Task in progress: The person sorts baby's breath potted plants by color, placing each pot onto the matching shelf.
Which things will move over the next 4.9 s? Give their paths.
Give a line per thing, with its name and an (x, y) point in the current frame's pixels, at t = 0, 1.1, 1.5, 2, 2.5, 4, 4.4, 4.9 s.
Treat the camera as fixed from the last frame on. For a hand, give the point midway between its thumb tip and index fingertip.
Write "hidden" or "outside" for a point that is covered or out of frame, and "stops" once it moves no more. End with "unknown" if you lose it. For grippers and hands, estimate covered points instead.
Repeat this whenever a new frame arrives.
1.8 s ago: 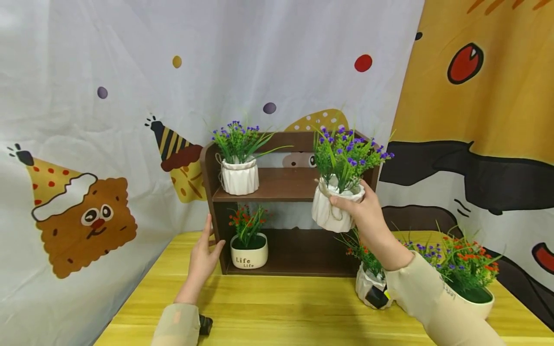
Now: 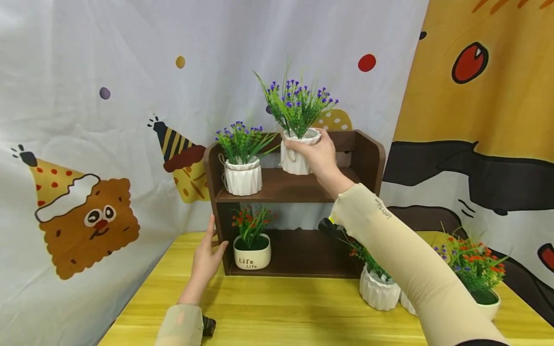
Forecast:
purple flowers in white ribbed pot: (298, 135) (287, 149) (284, 156) stops
right hand: (300, 134) (288, 149) (286, 155) (286, 157) (285, 158) (329, 232) (333, 296) (373, 308)

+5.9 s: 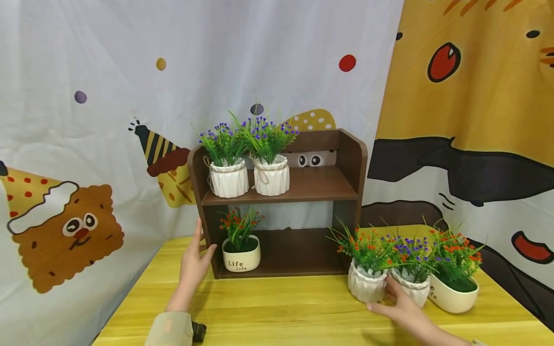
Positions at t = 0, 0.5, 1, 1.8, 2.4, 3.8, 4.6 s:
orange flowers in white ribbed pot: (368, 269) (369, 269) (370, 268) (360, 266) (358, 266) (351, 264) (338, 266)
right hand: (383, 292) (382, 291) (382, 289) (373, 282) (363, 275) (355, 270) (340, 275)

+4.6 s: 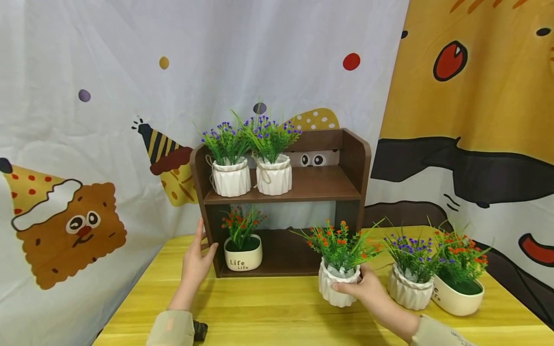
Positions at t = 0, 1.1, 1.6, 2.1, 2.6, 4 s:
orange flowers in white ribbed pot: (340, 268) (310, 261) (301, 253) (293, 246) (286, 241) (282, 239)
right hand: (343, 276) (311, 266) (302, 256) (294, 246) (286, 241) (282, 238)

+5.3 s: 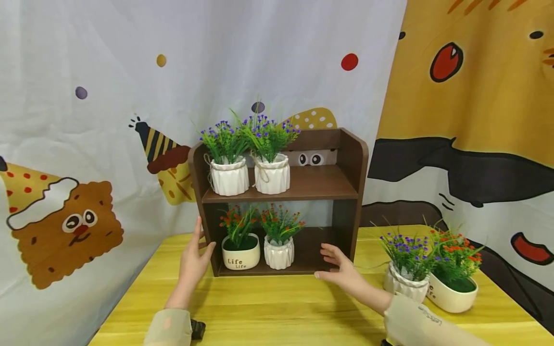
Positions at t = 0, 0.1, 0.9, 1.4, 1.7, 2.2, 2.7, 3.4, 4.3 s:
purple flowers in white ribbed pot: (408, 273) (408, 273) (408, 273) (408, 273) (408, 273) (408, 273) (408, 273) (408, 257) (403, 234)
right hand: (320, 259) (328, 261) (419, 282) (431, 277) (425, 276) (409, 272) (409, 271) (411, 260) (402, 239)

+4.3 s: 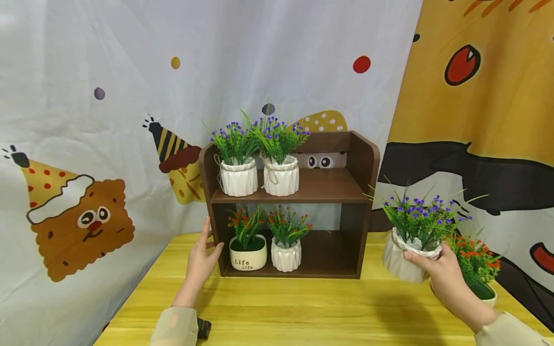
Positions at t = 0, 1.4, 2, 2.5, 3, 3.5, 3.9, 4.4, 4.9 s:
purple flowers in white ribbed pot: (414, 240) (372, 216) (357, 201) (348, 184) (344, 158) (340, 149) (335, 155) (332, 161) (331, 161)
right hand: (413, 245) (371, 220) (357, 205) (346, 185) (341, 161) (337, 151) (333, 156) stops

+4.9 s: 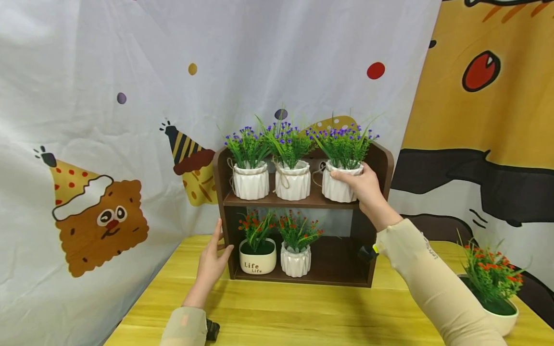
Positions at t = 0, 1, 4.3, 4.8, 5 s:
right hand: (348, 164) (351, 166) (497, 294) (494, 295) unknown

